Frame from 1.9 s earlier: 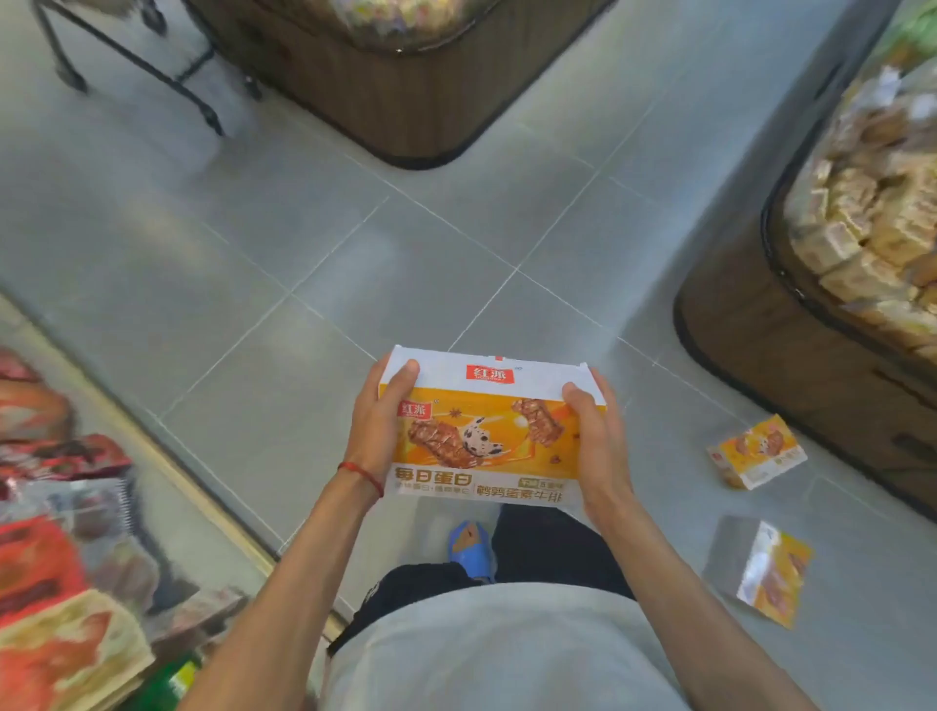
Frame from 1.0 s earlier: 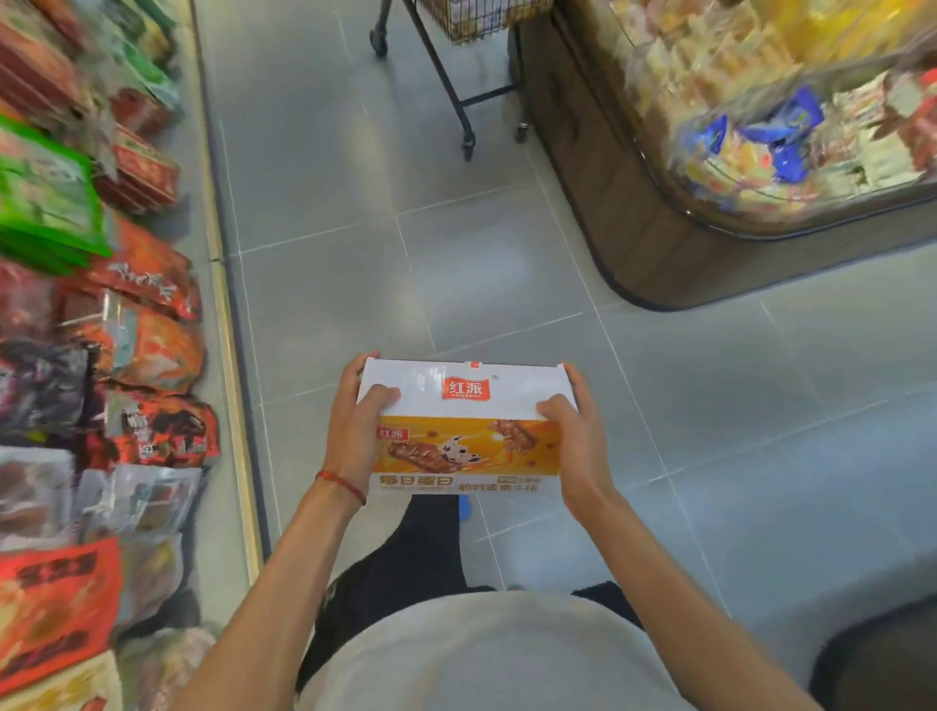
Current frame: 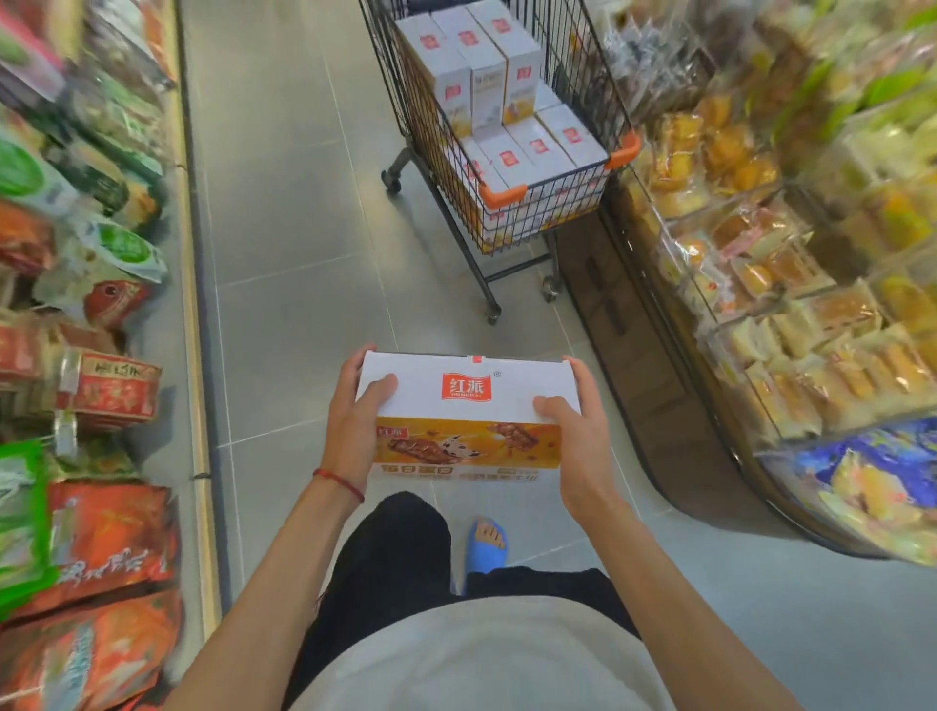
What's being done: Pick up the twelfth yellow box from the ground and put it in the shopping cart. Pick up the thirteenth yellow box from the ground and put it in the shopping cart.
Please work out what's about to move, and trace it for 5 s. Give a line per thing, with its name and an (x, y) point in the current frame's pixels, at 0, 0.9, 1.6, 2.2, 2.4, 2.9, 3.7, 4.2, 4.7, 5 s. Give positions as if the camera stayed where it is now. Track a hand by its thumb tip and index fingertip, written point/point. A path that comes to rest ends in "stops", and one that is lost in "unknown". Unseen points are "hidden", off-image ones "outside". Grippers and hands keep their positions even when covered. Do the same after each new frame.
yellow and white snack box: (467, 413) (475, 69) outside (542, 2) (541, 18) (536, 27) (540, 26) (540, 26) hidden hidden
left hand: (389, 373)/(380, 348) outside outside outside outside outside (493, 12)/(513, 13) (438, 132)/(458, 141) (462, 334)/(474, 350) (528, 525)/(541, 559)
right hand: (534, 399)/(553, 363) (510, 77)/(535, 71) outside outside/(582, 9) (551, 5)/(576, 31) (542, 26)/(554, 43) (486, 56)/(494, 50) (393, 169)/(404, 169) (372, 374)/(384, 387) (413, 573)/(425, 591)

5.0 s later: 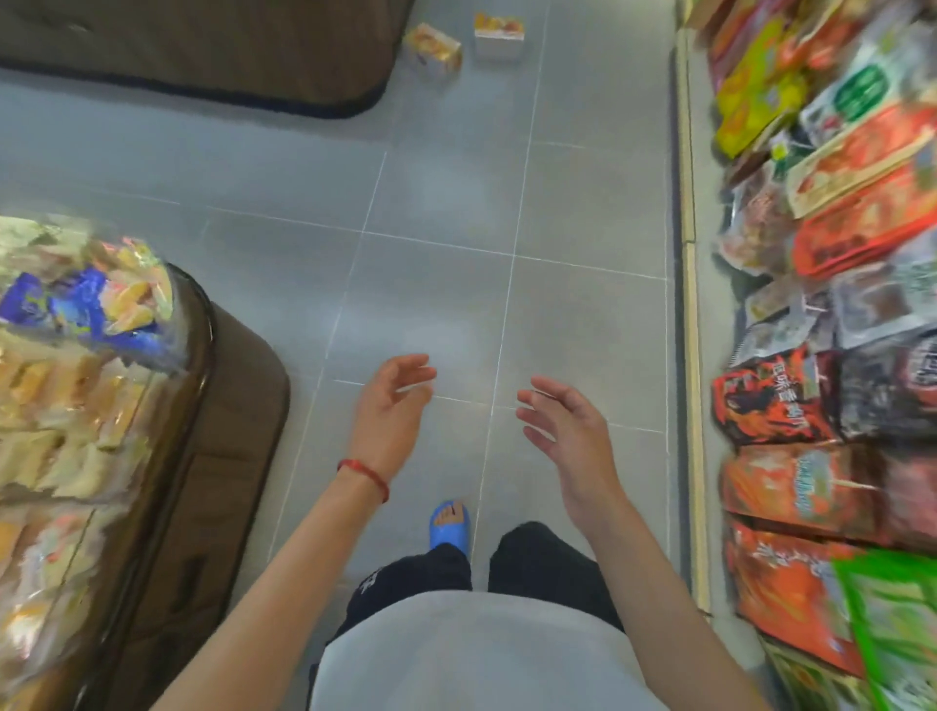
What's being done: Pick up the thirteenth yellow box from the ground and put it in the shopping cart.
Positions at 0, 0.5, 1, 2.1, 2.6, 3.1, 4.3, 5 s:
yellow and white snack box: (499, 35) (499, 35) (499, 35) (499, 35) (499, 35) (499, 35) (505, 15) outside
left hand: (426, 391)/(430, 363) (541, 147)/(547, 128) outside outside outside outside outside/(483, 12) outside
right hand: (534, 401)/(529, 385) (630, 164)/(625, 156) outside outside outside outside outside/(519, 18) outside

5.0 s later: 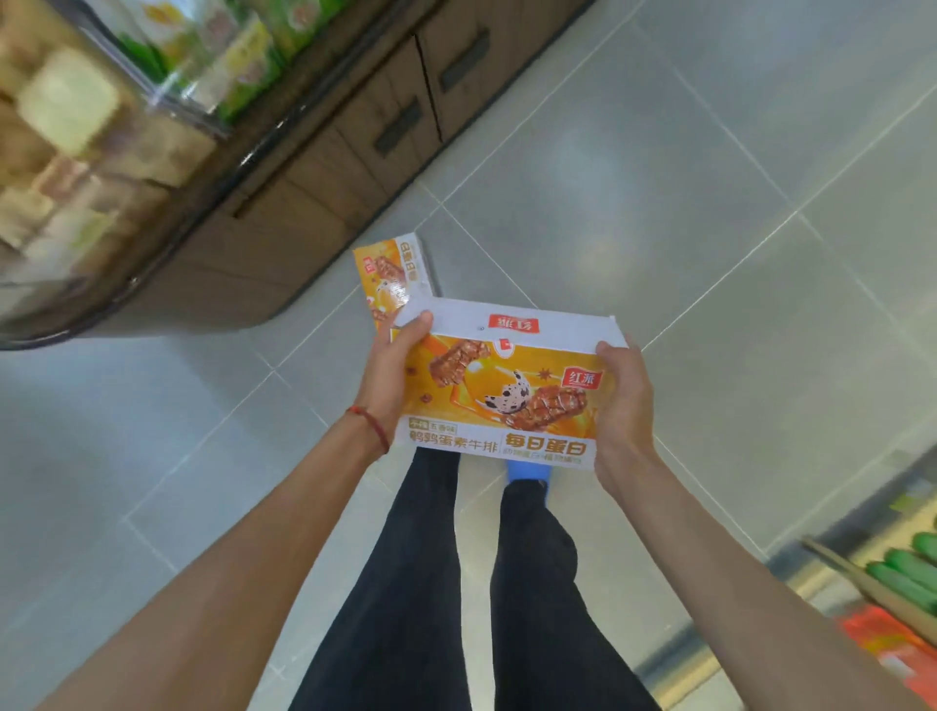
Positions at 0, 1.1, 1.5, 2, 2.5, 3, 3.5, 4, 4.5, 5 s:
yellow and white snack box: (505, 384) outside outside outside outside outside outside outside outside outside
left hand: (433, 319)/(437, 322) outside outside outside outside outside outside outside outside outside
right hand: (593, 349)/(587, 334) outside outside outside outside outside outside outside outside outside

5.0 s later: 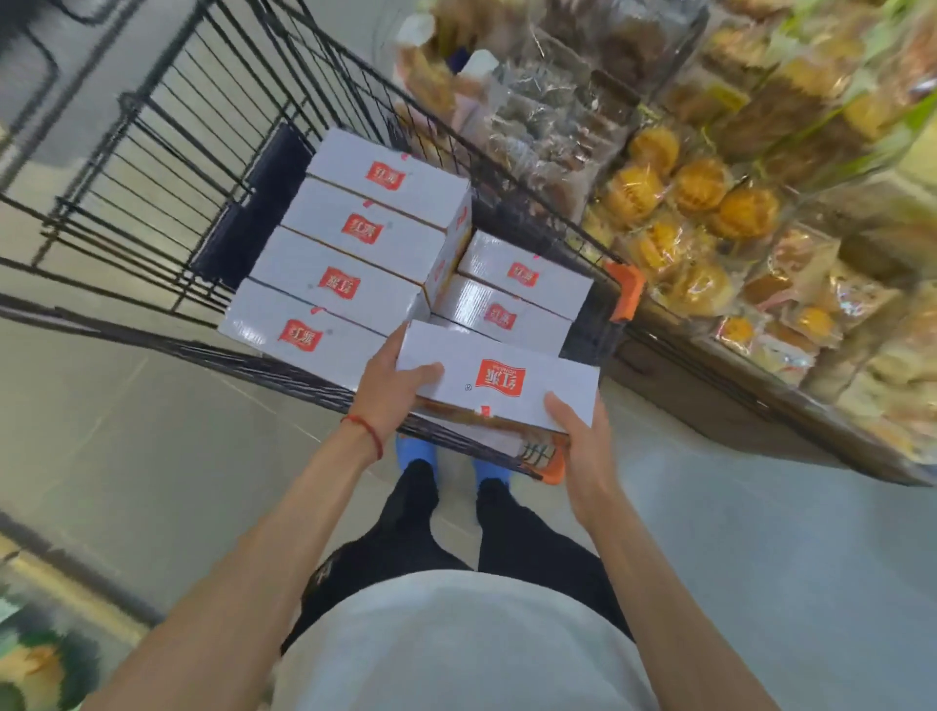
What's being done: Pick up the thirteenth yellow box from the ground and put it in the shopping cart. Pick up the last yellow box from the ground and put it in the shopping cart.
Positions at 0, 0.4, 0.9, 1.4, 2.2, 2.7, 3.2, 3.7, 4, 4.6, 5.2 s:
yellow and white snack box: (498, 381) (477, 413) (473, 409) (459, 404) (440, 370) (440, 370) hidden hidden hidden hidden hidden
left hand: (439, 364)/(432, 333) (430, 394)/(414, 363) (416, 365)/(379, 313) (412, 390)/(366, 318) (547, 472)/(574, 437) outside outside outside outside outside outside
right hand: (545, 395)/(560, 379) (516, 431)/(544, 418) (512, 427)/(545, 416) (496, 428)/(529, 412) (599, 569)/(615, 560) outside outside outside outside outside outside

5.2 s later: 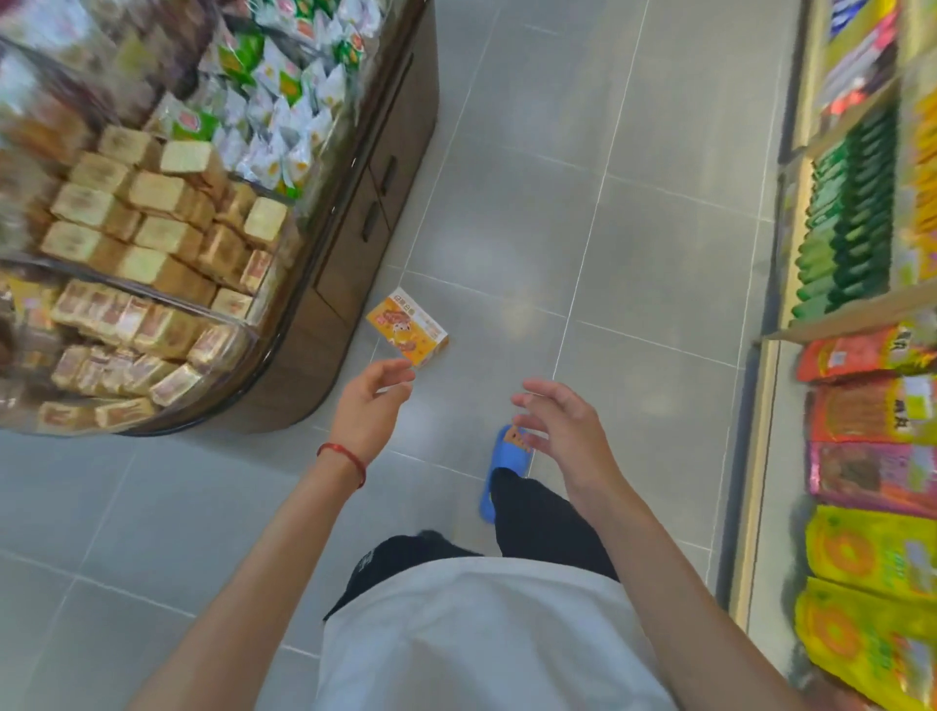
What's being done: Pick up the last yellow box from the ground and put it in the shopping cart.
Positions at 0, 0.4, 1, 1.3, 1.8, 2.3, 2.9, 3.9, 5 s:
yellow and white snack box: (407, 325) (407, 325) (407, 325) (407, 325) (407, 325) (407, 325) (410, 329) (451, 314) (430, 430)
left hand: (405, 387)/(412, 365) (435, 244)/(435, 229) (405, 146)/(398, 131) (415, 176)/(406, 173) (438, 273)/(432, 271) (435, 318)/(442, 316) (405, 352)/(419, 357) (460, 349)/(471, 365) (483, 471)/(500, 525)
right hand: (523, 401)/(518, 389) (526, 206)/(515, 201) (444, 95)/(434, 103) (427, 103)/(420, 114) (420, 211)/(416, 218) (408, 281)/(406, 281) (385, 321)/(382, 317) (417, 295)/(395, 294) (369, 412)/(322, 433)

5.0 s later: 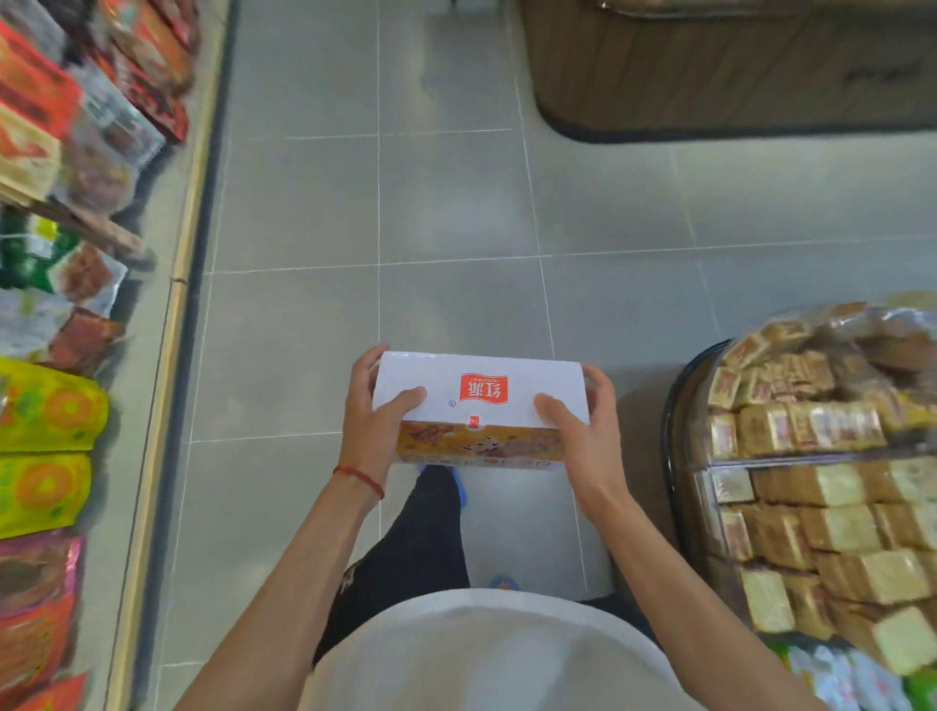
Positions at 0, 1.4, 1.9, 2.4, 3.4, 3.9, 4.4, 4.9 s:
yellow and white snack box: (480, 408) outside outside outside outside outside outside outside
left hand: (419, 386)/(390, 349) outside outside outside outside outside outside outside
right hand: (541, 399)/(571, 367) outside outside outside outside outside outside outside

